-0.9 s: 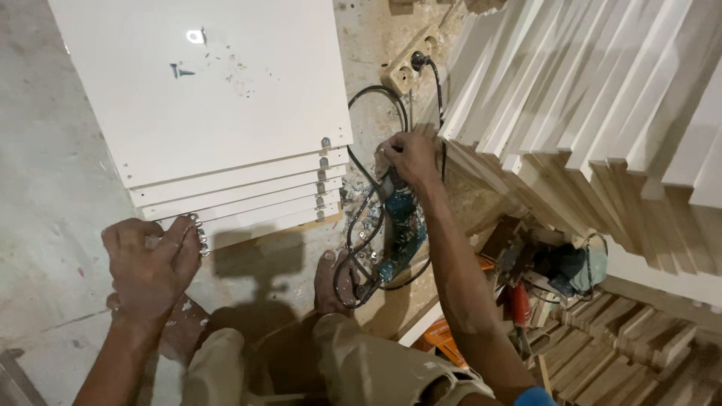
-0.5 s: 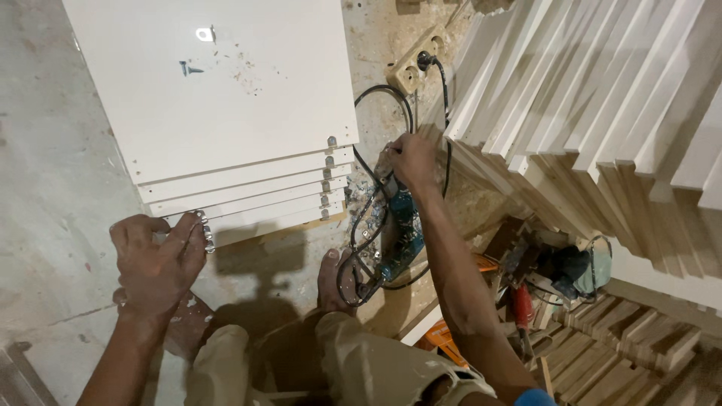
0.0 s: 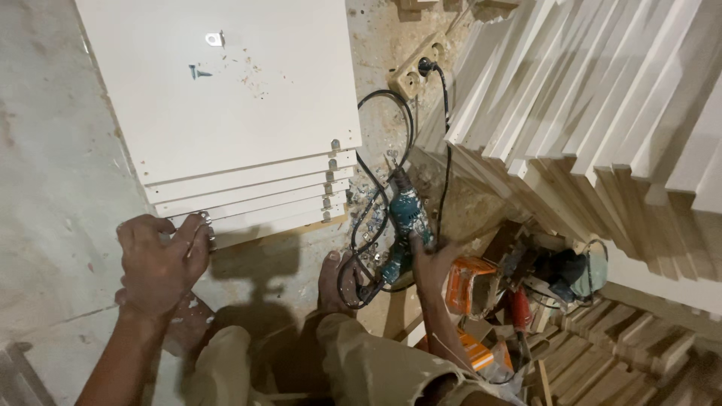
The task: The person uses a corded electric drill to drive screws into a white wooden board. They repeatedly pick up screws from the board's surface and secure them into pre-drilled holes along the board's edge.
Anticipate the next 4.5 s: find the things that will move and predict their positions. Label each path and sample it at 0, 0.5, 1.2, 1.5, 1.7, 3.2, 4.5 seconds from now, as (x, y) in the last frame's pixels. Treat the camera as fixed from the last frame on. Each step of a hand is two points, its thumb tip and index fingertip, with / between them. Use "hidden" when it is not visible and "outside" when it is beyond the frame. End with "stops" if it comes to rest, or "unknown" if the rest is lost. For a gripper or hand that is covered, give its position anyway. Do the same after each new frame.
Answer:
teal corded electric drill: (408, 217) (420, 218) (286, 238) (261, 246) (247, 253) (96, 331) (383, 223)
small metal screw: (390, 155) (330, 178) (187, 233) (179, 232) (172, 232) hidden hidden
left hand: (202, 226)/(199, 215) (194, 231)/(194, 225) (185, 227)/(192, 215) (182, 226)/(192, 214) (178, 227)/(192, 213) (185, 223)/(180, 222) (182, 237)/(184, 224)
right hand: (416, 233)/(436, 236) (420, 243)/(414, 244) (354, 258)/(340, 193) (340, 259)/(324, 193) (339, 259)/(313, 196) (276, 250)/(236, 193) (411, 246)/(412, 230)

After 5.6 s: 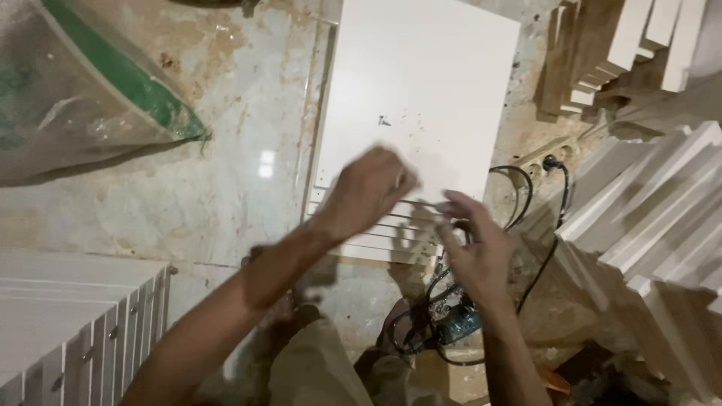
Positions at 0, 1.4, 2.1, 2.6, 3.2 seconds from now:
small metal screw: (386, 124) (386, 124) hidden hidden (497, 231)
left hand: (415, 185)/(401, 184) (333, 215)/(334, 218) (329, 231)/(318, 215) (332, 219)/(341, 211) (335, 218)/(344, 213)
right hand: (439, 224)/(447, 192) (388, 163)/(391, 151) (548, 210)/(548, 205) (497, 216)/(495, 222) (500, 234)/(501, 233)

